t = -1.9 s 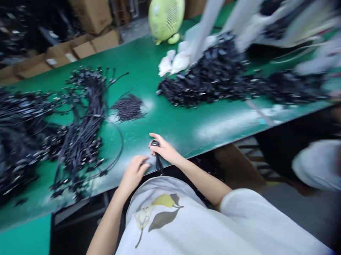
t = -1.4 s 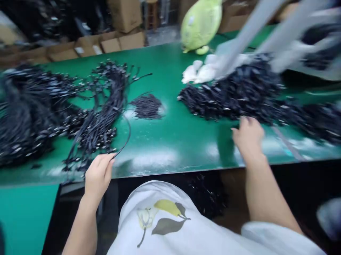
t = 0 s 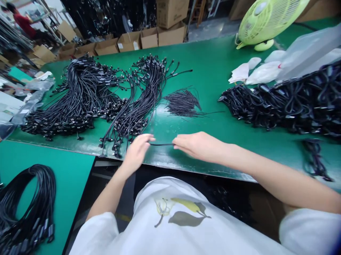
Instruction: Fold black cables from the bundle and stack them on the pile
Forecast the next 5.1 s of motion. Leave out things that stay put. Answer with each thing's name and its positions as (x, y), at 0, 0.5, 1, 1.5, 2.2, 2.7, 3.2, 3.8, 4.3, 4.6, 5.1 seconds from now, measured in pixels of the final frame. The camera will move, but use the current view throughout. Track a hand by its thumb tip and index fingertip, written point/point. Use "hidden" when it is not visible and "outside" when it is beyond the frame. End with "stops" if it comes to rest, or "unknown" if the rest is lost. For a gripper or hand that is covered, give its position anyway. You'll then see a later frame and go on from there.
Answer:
black cable: (163, 145) (159, 123) (171, 143) (170, 141) (184, 150) (181, 146) (182, 159) (178, 142) (174, 136) (179, 137) (179, 136)
black twist tie: (213, 113) (213, 113) (213, 113) (213, 113) (213, 113) (213, 113) (213, 113) (213, 113) (213, 113) (217, 117) (185, 142)
left hand: (146, 142)/(150, 139) (127, 130)/(134, 130) (173, 148)/(174, 150) (160, 142)/(166, 147) (181, 149)/(187, 156) (181, 150)/(179, 156) (182, 159)/(179, 164) (176, 148)/(175, 154) (175, 139)/(173, 144) (178, 141)/(177, 146) (180, 140)/(181, 137)
right hand: (178, 141)/(181, 141) (206, 124)/(200, 124) (178, 141)/(175, 140) (180, 130)/(178, 137) (191, 118)/(177, 123) (183, 128)/(175, 130) (183, 159)/(185, 159) (202, 121)/(199, 120) (222, 120)/(223, 120) (221, 122)/(221, 123) (183, 146)/(179, 146)

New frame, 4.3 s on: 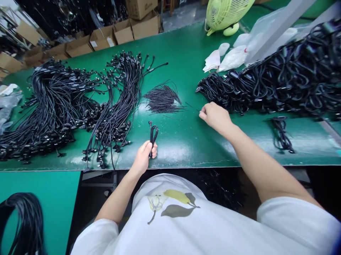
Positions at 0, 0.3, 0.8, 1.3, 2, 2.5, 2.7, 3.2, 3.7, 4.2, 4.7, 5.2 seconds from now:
black cable: (153, 139) (159, 139) (158, 139) (152, 154) (152, 160) (152, 159) (151, 148) (153, 139) (151, 137) (150, 138) (155, 137) (152, 148)
black twist tie: (193, 108) (195, 111) (162, 146) hidden hidden hidden hidden (148, 145) (147, 144) (146, 144) hidden hidden
left hand: (155, 142)/(156, 146) (158, 143)/(160, 148) (159, 142)/(163, 137) (161, 152)/(164, 149) (161, 154)/(159, 156) (162, 152)/(160, 151) (160, 149)/(159, 146) (153, 136)/(156, 144) (153, 136)/(155, 139) (154, 136)/(155, 137) (156, 151)/(164, 154) (160, 153)/(166, 158)
right hand: (201, 112)/(203, 111) (201, 114)/(201, 115) (165, 146)/(162, 146) (158, 152)/(159, 151) (161, 154)/(164, 152) (160, 147)/(163, 149) (158, 143)/(159, 144) (157, 141)/(160, 144) (153, 140)/(156, 142) (155, 141)/(157, 144) (159, 141)/(161, 146) (158, 141)/(160, 146)

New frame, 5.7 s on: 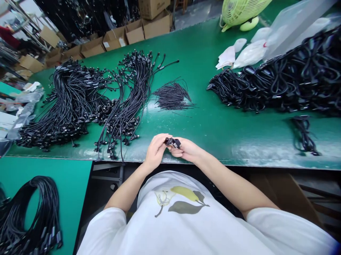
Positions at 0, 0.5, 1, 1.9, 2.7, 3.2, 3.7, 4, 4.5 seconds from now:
black cable: (173, 143) (166, 135) (168, 134) (186, 133) (253, 121) (288, 128) stops
black cable: hidden hidden hidden hidden hidden hidden (145, 109) (138, 91) (151, 120)
left hand: (167, 143)/(171, 139) (165, 135)/(167, 138) (168, 136)/(173, 136) (176, 139)/(180, 146) (143, 131)/(142, 128) (146, 132)/(147, 133) (120, 154)/(126, 155) (110, 143)/(115, 141) (119, 132)/(126, 132)
right hand: (165, 142)/(170, 148) (168, 130)/(168, 126) (173, 127)/(170, 125) (183, 128)/(182, 123) (250, 126)/(251, 129) (226, 129)/(224, 121) (163, 56)/(166, 59) (175, 98)/(182, 97) (187, 116)/(187, 118)

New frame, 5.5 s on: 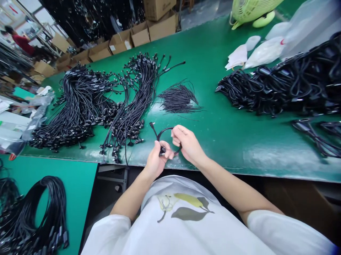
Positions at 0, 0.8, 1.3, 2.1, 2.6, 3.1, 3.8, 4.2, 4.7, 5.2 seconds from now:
black cable: (166, 139) (172, 151) (178, 150) (156, 137) (172, 157) (173, 157) (173, 136) (175, 137) (169, 153) (168, 157)
black twist tie: hidden hidden hidden hidden hidden hidden (204, 121) (177, 143) hidden hidden
left hand: (157, 139)/(167, 147) (170, 146)/(179, 154) (178, 146)/(182, 156) (155, 131)/(159, 135) (173, 153)/(170, 158) (171, 156)/(170, 163) (173, 141)/(175, 145) (176, 140)/(179, 142) (171, 148)/(175, 151) (175, 153)/(176, 154)
right hand: (173, 128)/(175, 136) (168, 122)/(167, 132) (170, 123)/(169, 131) (161, 150)/(155, 149) (171, 155)/(169, 151) (172, 158)/(177, 156) (207, 120)/(207, 122) (181, 145)/(179, 145) (175, 151)/(173, 150) (177, 152)/(180, 152)

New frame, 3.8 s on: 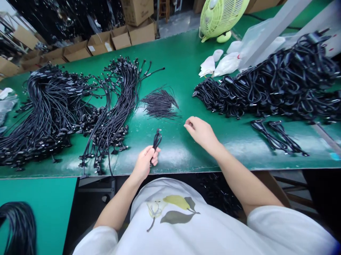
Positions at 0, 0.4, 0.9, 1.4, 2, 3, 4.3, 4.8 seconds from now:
black cable: (156, 144) (158, 143) (155, 158) (157, 159) (152, 151) (159, 150) (254, 130) (254, 140)
black twist tie: (184, 125) (161, 149) hidden hidden hidden hidden hidden hidden
left hand: (156, 147)/(159, 151) (160, 146)/(162, 147) (156, 154)/(160, 157) (160, 158)/(160, 159) (148, 154)/(158, 148) (160, 161)/(164, 149) (115, 145)/(108, 137) (111, 157)/(114, 149)
right hand: (187, 124)/(186, 125) (165, 150)/(163, 150) (160, 157)/(158, 155) (162, 158)/(164, 157) (151, 147)/(156, 153) (155, 155)/(162, 160) (254, 135)/(256, 135) (154, 142)/(145, 127)

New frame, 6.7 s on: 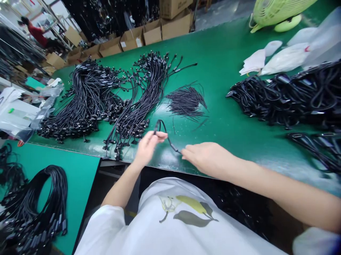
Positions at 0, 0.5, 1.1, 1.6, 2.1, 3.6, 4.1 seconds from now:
black cable: (165, 134) (171, 139) (174, 137) (180, 157) (180, 150) (163, 140) (161, 140)
left hand: (156, 136)/(161, 137) (163, 140)/(170, 147) (174, 146)/(179, 144) (181, 153)/(184, 151) (187, 156)/(185, 155) (157, 130)/(161, 134) (157, 128)/(160, 134)
right hand: (185, 154)/(189, 155) (180, 126)/(180, 136) (163, 137)/(171, 134) (175, 124)/(172, 128) (176, 122)/(175, 131) (164, 150)/(165, 145) (165, 153)/(162, 155)

